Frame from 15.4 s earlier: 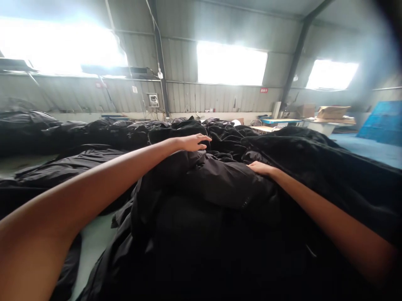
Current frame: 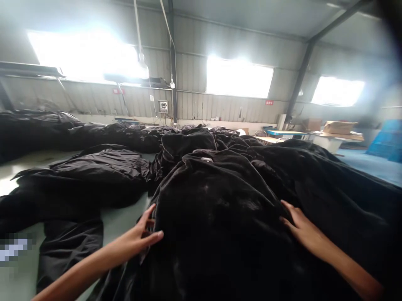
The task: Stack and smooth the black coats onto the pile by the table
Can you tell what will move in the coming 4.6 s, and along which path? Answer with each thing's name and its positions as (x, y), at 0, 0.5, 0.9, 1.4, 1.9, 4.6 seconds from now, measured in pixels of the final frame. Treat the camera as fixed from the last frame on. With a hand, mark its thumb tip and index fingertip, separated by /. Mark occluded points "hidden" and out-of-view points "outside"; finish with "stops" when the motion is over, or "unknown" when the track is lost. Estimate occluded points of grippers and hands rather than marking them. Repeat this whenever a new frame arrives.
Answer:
black fleece-lined coat: (217, 226) (208, 174) (209, 177) (209, 179) (208, 174) (159, 199)
black coat: (94, 170) (94, 170) (94, 170) (94, 170) (94, 170) (91, 180)
left hand: (163, 228)/(157, 200) (208, 156)/(206, 152) (207, 174)/(205, 164) (206, 173)/(205, 167) (207, 164)/(207, 165) (134, 189)/(133, 178)

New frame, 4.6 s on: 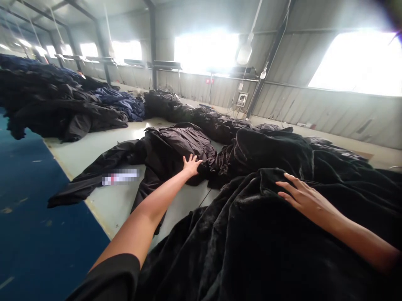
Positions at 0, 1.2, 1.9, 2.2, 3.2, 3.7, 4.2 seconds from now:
black coat: (176, 149) (175, 151) (193, 154) (191, 157) (224, 156) (379, 146) (375, 272)
left hand: (201, 172)/(203, 161) (176, 162)/(184, 147) (197, 147)/(197, 146) (208, 144)/(211, 141) (203, 139)/(207, 137) (326, 99)/(316, 104) (335, 296)/(356, 270)
right hand: (277, 191)/(272, 183) (232, 162)/(230, 158) (241, 155)/(245, 142) (211, 153)/(215, 144) unknown

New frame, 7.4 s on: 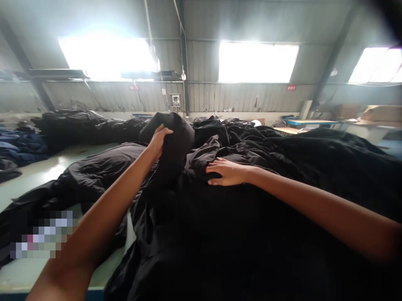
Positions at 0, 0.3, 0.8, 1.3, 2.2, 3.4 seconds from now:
black coat: (207, 205) (219, 209) (230, 209) (256, 202) (259, 205) (266, 199)
left hand: (172, 131)/(171, 128) (219, 159)/(215, 148) (250, 147)/(249, 139) (249, 152)/(254, 148) (258, 149)/(263, 150) unknown
right hand: (210, 183)/(204, 177) (249, 149)/(246, 151) (306, 219)/(305, 218) (364, 223)/(356, 221) (364, 231)/(347, 214) (307, 193)/(291, 156)

